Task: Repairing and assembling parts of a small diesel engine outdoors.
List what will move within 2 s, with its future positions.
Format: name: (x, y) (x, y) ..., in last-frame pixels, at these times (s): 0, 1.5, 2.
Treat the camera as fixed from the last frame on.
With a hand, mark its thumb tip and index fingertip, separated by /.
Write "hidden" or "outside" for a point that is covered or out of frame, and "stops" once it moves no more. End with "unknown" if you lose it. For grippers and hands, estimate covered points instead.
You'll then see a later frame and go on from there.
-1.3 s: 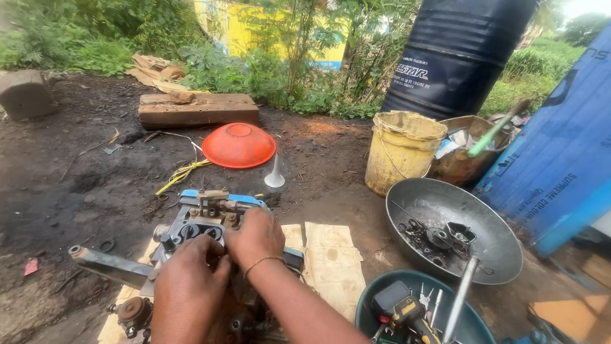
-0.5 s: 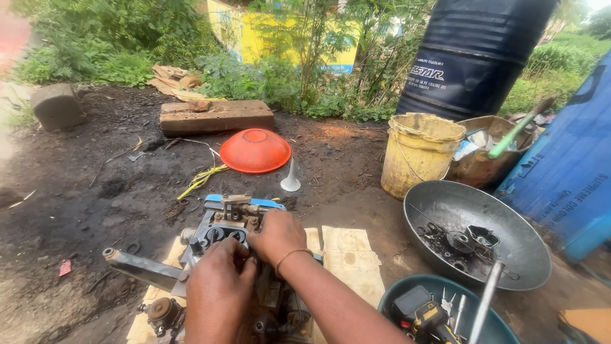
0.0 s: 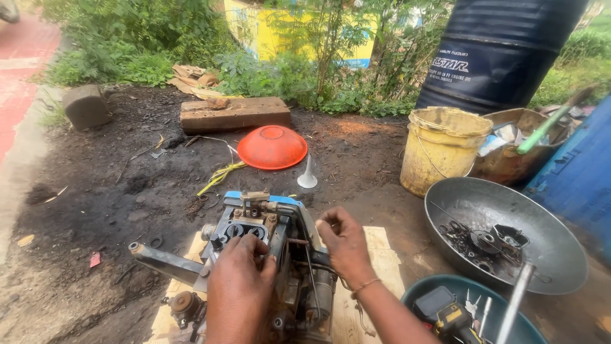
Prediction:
bent metal fuel pipe: (311, 272) (296, 248) (302, 246)
left hand: (272, 259)/(263, 256) (275, 247)/(265, 238) (276, 246)/(266, 238)
right hand: (316, 223)/(320, 228) (290, 261)/(293, 258) (284, 254)/(292, 259)

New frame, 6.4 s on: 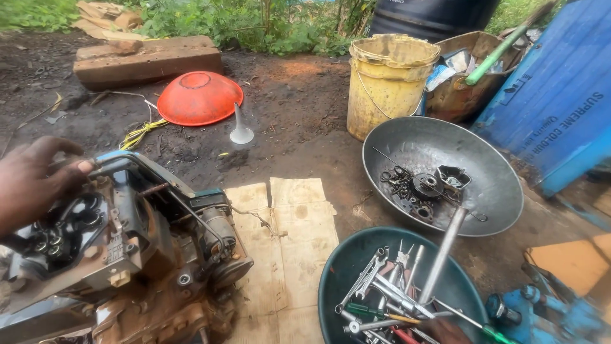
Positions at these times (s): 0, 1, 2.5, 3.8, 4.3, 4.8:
steel spanner: hidden (390, 301) hidden (8, 65) (17, 83) hidden
left hand: (89, 167)/(70, 149) (84, 163)/(85, 177) (93, 166)/(97, 151) (66, 156)/(49, 109) (62, 143)/(49, 115) (52, 140)/(50, 113)
right hand: (413, 336)/(410, 315) outside/(398, 334) (422, 307)/(421, 295) (2, 80)/(17, 75) (5, 86)/(28, 70) outside

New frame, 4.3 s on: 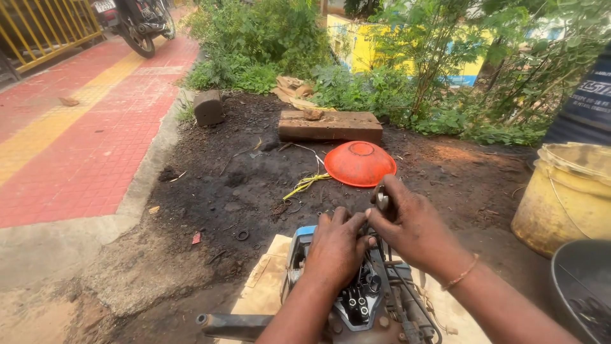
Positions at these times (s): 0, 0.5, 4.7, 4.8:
steel spanner: (382, 203) hidden outside outside
left hand: (374, 241)/(367, 215) (366, 236)/(365, 213) (425, 293)/(415, 301) (425, 342)/outside
right hand: (377, 205)/(389, 194) (321, 195)/(316, 189) outside outside

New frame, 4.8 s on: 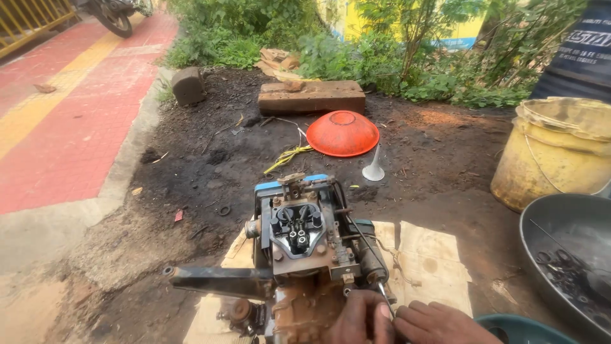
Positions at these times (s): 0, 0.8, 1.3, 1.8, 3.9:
steel spanner: (388, 302) (385, 309) (388, 306) (382, 301) (396, 316)
left hand: (372, 294)/(371, 298) (368, 296)/(382, 287) stops
right hand: (411, 343)/(403, 327) (399, 342)/(398, 334) (405, 334)/(397, 325) (393, 322)/(388, 310) (405, 323)/(409, 319)

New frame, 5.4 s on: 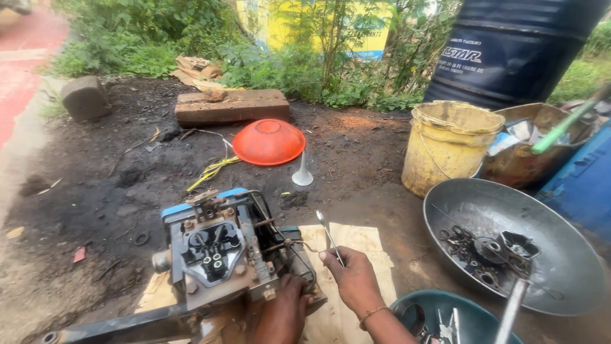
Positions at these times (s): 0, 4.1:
right hand: (320, 256)/(323, 263) (403, 319)/(387, 215)

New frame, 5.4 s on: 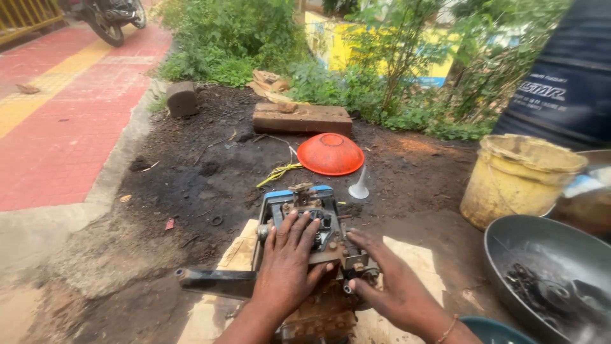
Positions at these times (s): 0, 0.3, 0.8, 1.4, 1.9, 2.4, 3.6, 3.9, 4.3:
small diesel engine with blue cover: (310, 263) (316, 253) (317, 248) (308, 250) (306, 253) (318, 265) (324, 275) (318, 267) (303, 266)
left hand: (334, 266)/(318, 217) (338, 262)/(318, 209) (295, 214)/(282, 199) (229, 265)/(208, 266) (254, 302)/(224, 306) unknown
right hand: (353, 283)/(352, 228) (380, 215)/(369, 210) (360, 208)/(354, 203) (348, 203)/(347, 205) (378, 167)/(378, 177) (347, 182)/(351, 182) outside/(405, 326) (413, 323)/(420, 303) (381, 283)/(391, 270)

